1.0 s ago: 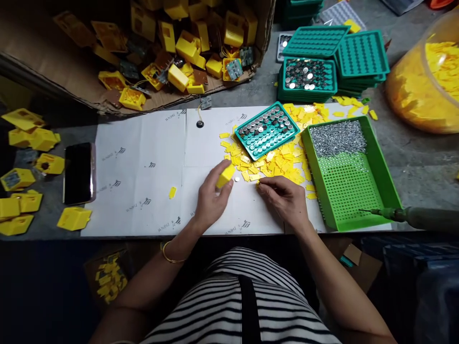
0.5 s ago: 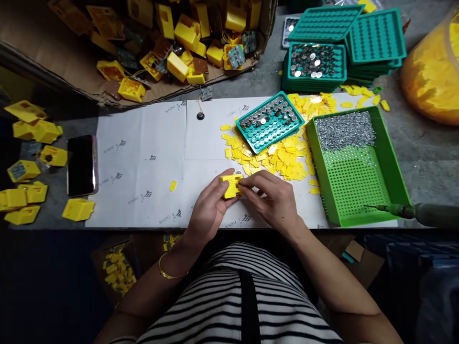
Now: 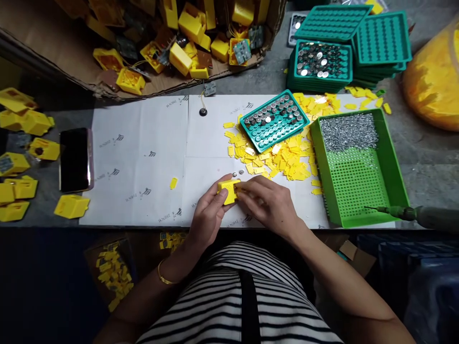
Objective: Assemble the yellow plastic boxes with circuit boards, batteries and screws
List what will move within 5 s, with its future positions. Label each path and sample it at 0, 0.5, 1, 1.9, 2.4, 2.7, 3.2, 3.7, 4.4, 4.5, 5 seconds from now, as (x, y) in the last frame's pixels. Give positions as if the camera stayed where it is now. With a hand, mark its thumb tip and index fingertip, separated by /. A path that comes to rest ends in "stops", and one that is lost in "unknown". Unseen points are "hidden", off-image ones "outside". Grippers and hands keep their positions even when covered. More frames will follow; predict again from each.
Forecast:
yellow plastic box: (229, 191) (221, 187) (224, 189) (226, 191) (238, 195) (237, 197) (244, 205) (242, 195) (252, 203) (252, 203) (247, 207)
silver button battery: (241, 172) (238, 171) (230, 183) hidden hidden hidden hidden hidden hidden hidden hidden
silver button battery: (235, 175) (235, 175) (235, 175) (252, 181) (245, 191) (243, 195) hidden hidden hidden hidden hidden
left hand: (227, 187)/(232, 174) (216, 182)/(224, 171) (222, 185)/(227, 171) (219, 185)/(229, 176) (233, 190)/(239, 177) (237, 193)/(240, 181) (240, 198)/(249, 190) (236, 191)/(240, 182) (250, 207)/(245, 185) (249, 207)/(246, 186) (251, 213)/(246, 196)
right hand: (242, 191)/(237, 183) (243, 170)/(241, 171) (233, 185)/(231, 186) (251, 183)/(250, 177) (248, 194)/(246, 193) (248, 197)/(244, 197) (249, 202)/(247, 185) (247, 208)/(246, 192) (262, 206)/(256, 198) (261, 207)/(255, 199) (258, 207)/(254, 203)

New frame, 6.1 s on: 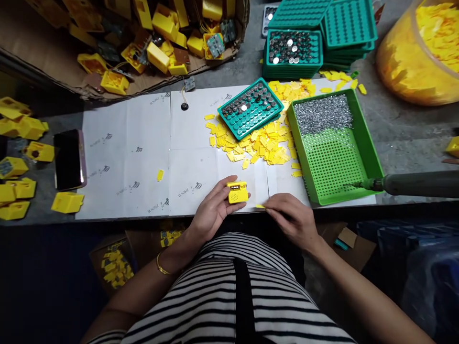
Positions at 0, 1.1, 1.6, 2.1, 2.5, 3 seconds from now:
yellow plastic box: (237, 192) (252, 196) (274, 205) (282, 207) (280, 208) (282, 200)
gray electric screwdriver: (416, 183) (416, 183) outside outside outside outside
yellow battery cover: (260, 206) (255, 191) (278, 199) (284, 201) (282, 200) (284, 193)
left hand: (230, 184)/(236, 176) (250, 187)/(254, 185) (284, 200)/(281, 195) (290, 203)/(287, 199) (288, 202)/(287, 197) (290, 196)/(287, 192)

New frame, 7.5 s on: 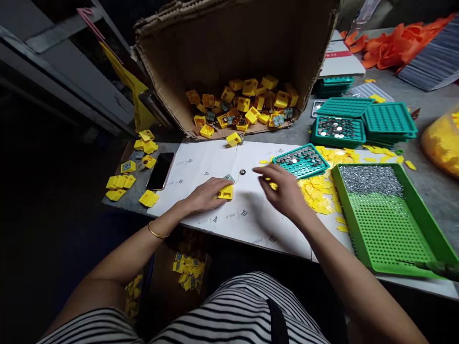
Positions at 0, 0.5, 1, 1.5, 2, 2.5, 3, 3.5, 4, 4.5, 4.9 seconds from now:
yellow plastic box: (225, 192) (226, 191) (231, 203) (232, 205) (248, 210) (255, 223) (259, 224) (261, 227) (258, 232) (264, 248) (261, 246)
small circuit board: (229, 179) (236, 192) (241, 202) (245, 203) (260, 196) (264, 209) (261, 208) (265, 210) (265, 211) (273, 222) (274, 223)
round black wired speaker: (242, 172) (252, 197) (259, 206) (264, 203) (268, 215) (265, 226) (264, 229) (264, 233) (261, 236) (265, 252) (262, 250)
left hand: (226, 199)/(234, 183) (228, 193)/(231, 184) (231, 196)/(236, 195) (239, 214)/(234, 192) (244, 212)/(241, 201) (255, 229)/(254, 207) (261, 234)/(255, 212) (265, 238)/(260, 217) (265, 236)/(258, 219) (269, 245)/(269, 239) (270, 238)/(270, 240)

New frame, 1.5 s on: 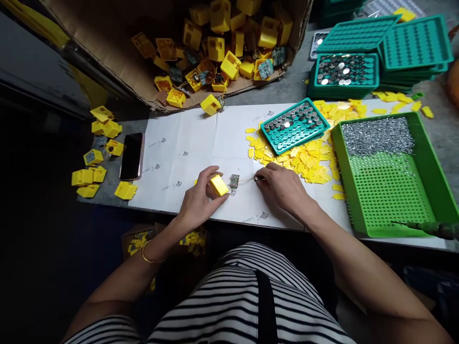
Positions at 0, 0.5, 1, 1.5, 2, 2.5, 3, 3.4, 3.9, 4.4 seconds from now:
yellow plastic box: (219, 185) (236, 189) (245, 202) (250, 202) (253, 206) (250, 211) (256, 227) (253, 227) (256, 233) (255, 218)
small circuit board: (235, 181) (249, 172) (255, 186) (251, 186) (256, 186) (256, 188) (266, 199) (266, 201) (272, 206) (265, 202)
round black wired speaker: (257, 178) (260, 193) (256, 206) (256, 208) (257, 211) (253, 215) (257, 232) (254, 232) (255, 238) (259, 222)
left hand: (227, 194)/(220, 170) (232, 192)/(228, 180) (245, 210)/(244, 184) (253, 214)/(246, 190) (257, 217)/(251, 195) (257, 216)/(250, 197) (262, 225)/(262, 217) (262, 217)/(263, 218) (268, 222)/(267, 226) (260, 209)/(263, 206)
right hand: (260, 178)/(258, 177) (262, 194)/(260, 191) (257, 209)/(256, 203) (258, 210)/(256, 206) (261, 211)/(258, 211) (275, 202)/(266, 185) (269, 198)/(263, 194) (273, 197)/(267, 200) (270, 210)/(265, 200) (268, 210)/(264, 193)

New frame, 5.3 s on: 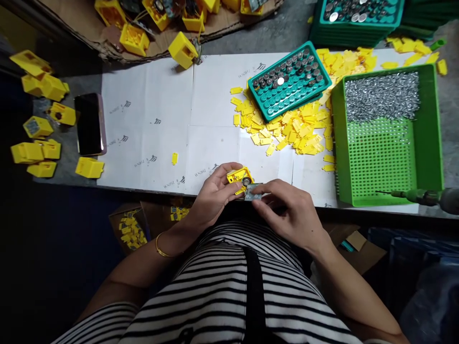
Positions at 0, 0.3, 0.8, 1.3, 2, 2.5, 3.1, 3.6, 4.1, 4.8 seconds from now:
yellow plastic box: (240, 180) (241, 181) (244, 187) (247, 191) (250, 194) (246, 192) (259, 189) (265, 187) (270, 186) (267, 188)
small circuit board: (253, 192) (252, 193) (248, 201) (245, 203) (246, 200) (245, 192) (258, 188) (266, 188) (272, 188) (266, 190)
round black wired speaker: (247, 182) (246, 183) (249, 189) (252, 194) hidden hidden hidden hidden hidden hidden
left hand: (244, 182)/(240, 167) (242, 183)/(242, 168) (240, 195)/(247, 172) (243, 199)/(253, 178) (252, 204)/(258, 182) (252, 193)/(254, 176) (266, 189)/(264, 171) (265, 179)/(271, 169) (271, 181)/(273, 168) (272, 190)/(266, 168)
right hand: (256, 200)/(252, 194) (261, 199)/(256, 182) (265, 210)/(246, 203) (265, 214)/(242, 207) (261, 203)/(246, 198) (253, 188)/(250, 183) (266, 190)/(262, 188) (276, 183)/(268, 179) (280, 181)/(273, 178) (277, 189)/(271, 186)

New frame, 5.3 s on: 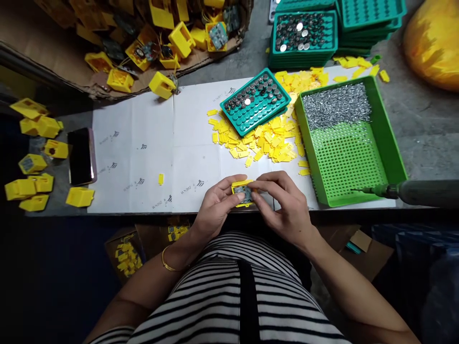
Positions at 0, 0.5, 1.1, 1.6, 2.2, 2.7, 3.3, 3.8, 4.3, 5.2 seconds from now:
yellow plastic box: (242, 193) (243, 194) (248, 194) (243, 196) (246, 194) (251, 196) (251, 194) (251, 194) (266, 187) (287, 202)
gray electric screwdriver: (425, 193) (425, 193) (425, 193) (425, 193) (425, 193) (425, 193) (425, 193) (425, 193) (425, 193) outside
small circuit board: (243, 195) (243, 194) (246, 196) (244, 198) (247, 196) (249, 199) (250, 197) (250, 196) (266, 187) (287, 202)
left hand: (247, 194)/(246, 178) (246, 191)/(246, 174) (252, 199)/(253, 178) (243, 188)/(246, 178) (250, 200)/(250, 181) (252, 198)/(254, 186) (253, 196)/(256, 184) (254, 195)/(251, 174) (270, 184)/(268, 170) (295, 197)/(289, 190)
right hand: (255, 194)/(248, 186) (252, 192)/(246, 186) (253, 191)/(254, 187) (247, 202)/(244, 184) (250, 206)/(251, 186) (255, 191)/(257, 184) (253, 188)/(251, 179) (249, 187)/(248, 178) outside outside

